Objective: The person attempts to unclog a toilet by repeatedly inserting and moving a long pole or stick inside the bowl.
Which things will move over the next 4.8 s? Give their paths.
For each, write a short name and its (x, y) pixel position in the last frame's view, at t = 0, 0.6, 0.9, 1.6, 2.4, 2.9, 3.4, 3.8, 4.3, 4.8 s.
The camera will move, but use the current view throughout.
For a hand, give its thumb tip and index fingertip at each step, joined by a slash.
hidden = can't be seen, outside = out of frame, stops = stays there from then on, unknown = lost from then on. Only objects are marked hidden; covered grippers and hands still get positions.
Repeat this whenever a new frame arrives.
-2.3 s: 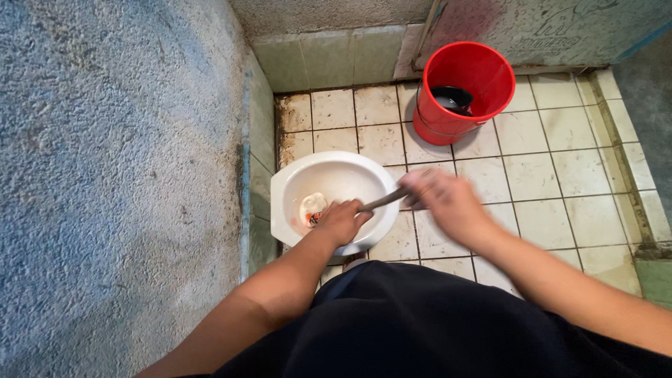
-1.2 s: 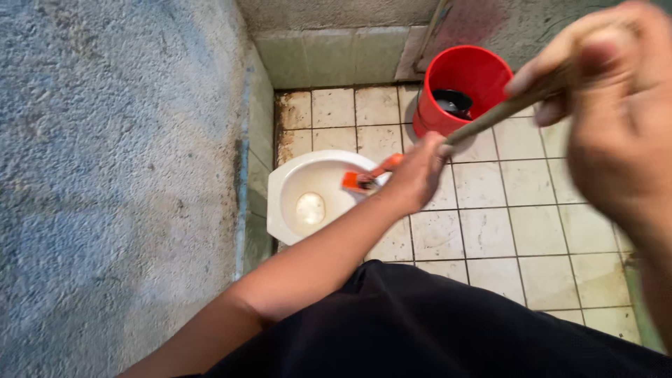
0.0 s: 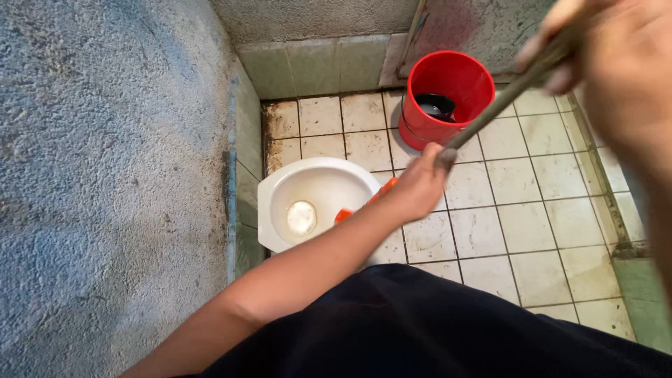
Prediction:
long wooden pole with orange brush head: (458, 142) (352, 224) (376, 203) (440, 183) (417, 231) (355, 223) (447, 205) (430, 235) (399, 227) (426, 237)
left hand: (448, 152)/(438, 160) (355, 230)/(348, 226) (376, 212)/(367, 210) (442, 196)/(421, 191) (418, 233)/(399, 230) (361, 230)/(362, 213) (433, 215)/(428, 208) (420, 239)/(413, 234) (407, 230)/(404, 202) (416, 236)/(407, 221)
right hand: outside/(543, 38) (371, 220)/(367, 218) (420, 182)/(406, 186) (536, 182)/(526, 181) (489, 226)/(468, 227) (374, 232)/(366, 219) (545, 162)/(511, 184) (494, 236)/(465, 233) (416, 232)/(406, 224) (495, 226)/(474, 231)

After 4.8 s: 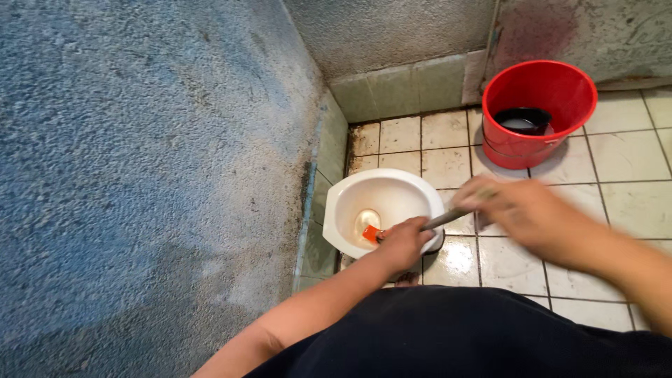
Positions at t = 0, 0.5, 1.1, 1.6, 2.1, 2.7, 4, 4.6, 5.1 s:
long wooden pole with orange brush head: (430, 224) (448, 219) (472, 202) (455, 219) (410, 218) (375, 220) (376, 192) (368, 176) (372, 193)
left hand: (435, 231)/(430, 218) (446, 232)/(442, 227) (475, 210)/(459, 211) (475, 230)/(457, 236) (421, 222)/(413, 221) (386, 230)/(386, 223) (390, 196)/(386, 194) (377, 190)/(378, 183) (391, 199)/(386, 199)
right hand: (465, 199)/(450, 206) (493, 197)/(481, 195) (529, 154)/(514, 172) (460, 166)/(481, 209) (426, 221)/(421, 204) (367, 223)/(366, 218) (369, 182)/(361, 175) (367, 109)/(371, 118) (369, 130)/(369, 139)

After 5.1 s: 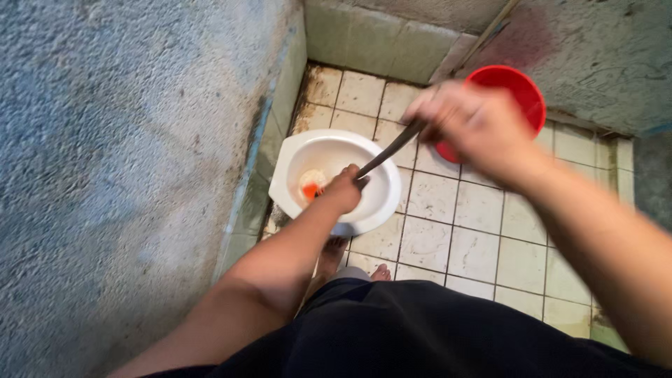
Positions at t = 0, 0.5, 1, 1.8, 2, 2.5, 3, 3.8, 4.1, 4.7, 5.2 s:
long wooden pole with orange brush head: (364, 171) (356, 159) (364, 160) (360, 170) (397, 138) (362, 174) (409, 161) (362, 192) (430, 195) (480, 229) (480, 232)
left hand: (367, 178)/(360, 175) (361, 163)/(356, 159) (373, 167)/(361, 167) (361, 177)/(356, 175) (394, 156)/(390, 150) (365, 181)/(360, 177) (403, 174)/(403, 165) (358, 200)/(358, 193) (420, 207)/(410, 201) (449, 234)/(446, 225) (448, 231)/(454, 228)
right hand: (426, 107)/(414, 116) (384, 113)/(380, 114) (409, 89)/(404, 101) (384, 150)/(375, 147) (456, 37)/(445, 56) (384, 157)/(379, 155) (479, 101)/(469, 117) (387, 177)/(382, 176) (548, 156)/(519, 155) (636, 230)/(588, 234) (650, 239)/(601, 240)

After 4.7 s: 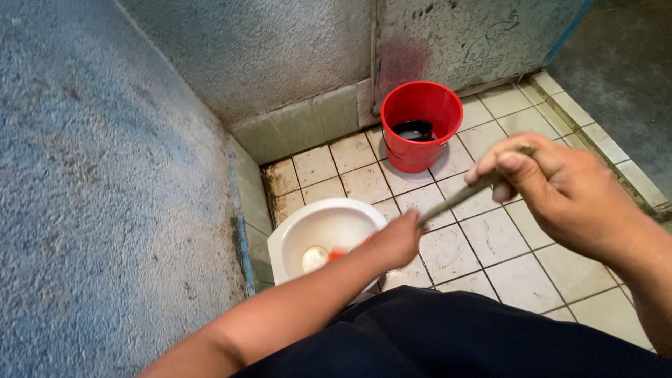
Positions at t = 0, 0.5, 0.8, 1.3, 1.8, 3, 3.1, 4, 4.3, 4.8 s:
long wooden pole with orange brush head: (426, 216) (429, 218) (410, 226) (414, 216) (413, 218) (402, 206) (389, 224) (410, 150) (380, 235) (364, 207)
left hand: (420, 231)/(414, 226) (419, 229)/(423, 224) (400, 232)/(401, 230) (405, 227)/(407, 220) (408, 231)/(407, 229) (409, 214)/(398, 215) (392, 238)/(384, 236) (422, 160)/(411, 163) (384, 249)/(378, 245) (366, 217)/(362, 216)
right hand: (494, 162)/(478, 180) (504, 163)/(485, 180) (465, 168)/(452, 180) (467, 139)/(456, 156) (478, 147)/(461, 163) (450, 159)/(444, 164) (433, 185)/(421, 189) (453, 83)/(444, 84) (426, 193)/(417, 196) (392, 183)/(380, 177)

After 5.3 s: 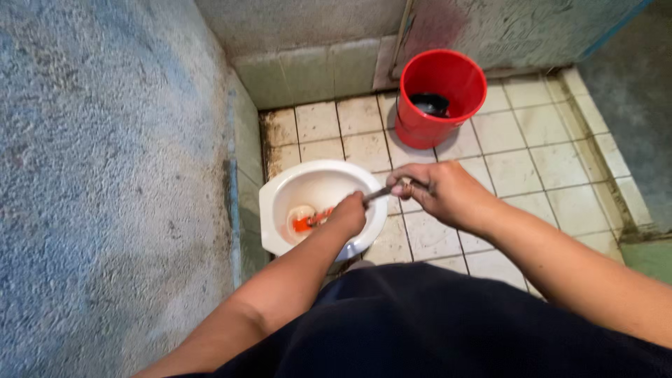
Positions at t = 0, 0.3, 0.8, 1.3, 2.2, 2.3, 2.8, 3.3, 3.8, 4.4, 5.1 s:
long wooden pole with orange brush head: (370, 196) (381, 131) (373, 142) (366, 171) (356, 184) (356, 163) (347, 191) (357, 181) (371, 180) (364, 197) (358, 215)
left hand: (364, 203)/(365, 198) (378, 146)/(370, 144) (371, 149)/(371, 140) (361, 180)/(365, 171) (355, 191)/(357, 180) (353, 170)/(355, 165) (342, 193)/(348, 189) (347, 187)/(353, 183) (382, 196)/(361, 195) (367, 211)/(359, 211) (360, 225)/(359, 227)
right hand: (402, 179)/(388, 173) (446, 109)/(430, 97) (412, 112)/(405, 99) (407, 170)/(397, 154) (387, 189)/(380, 178) (387, 153)/(378, 141) (376, 187)/(367, 178) (379, 180)/(386, 169) (402, 180)/(407, 159) (389, 201)/(395, 182) (380, 219)/(382, 203)

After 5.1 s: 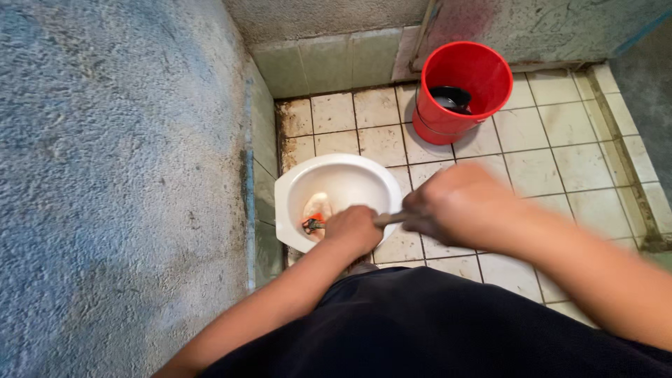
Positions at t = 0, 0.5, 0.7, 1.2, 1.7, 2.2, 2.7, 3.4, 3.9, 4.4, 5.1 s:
long wooden pole with orange brush head: (380, 219) (379, 219) (364, 230) (380, 214) (380, 202) (445, 157) (374, 179) (381, 179) (370, 166) (372, 146) (382, 118)
left hand: (379, 228)/(377, 229) (380, 223)/(374, 230) (369, 227)/(365, 228) (411, 222)/(401, 215) (421, 189)/(402, 188) (530, 129)/(487, 120) (393, 175)/(388, 172) (392, 177)/(387, 179) (367, 163)/(363, 169) (372, 159)/(365, 159) (383, 124)/(379, 129)
right hand: (409, 230)/(410, 212) (407, 232)/(405, 211) (377, 240)/(382, 229) (439, 219)/(414, 214) (451, 183)/(429, 187) (566, 115)/(547, 117) (419, 159)/(419, 158) (435, 170)/(427, 167) (393, 148)/(381, 133) (393, 77)/(387, 96) (402, 32)/(398, 55)

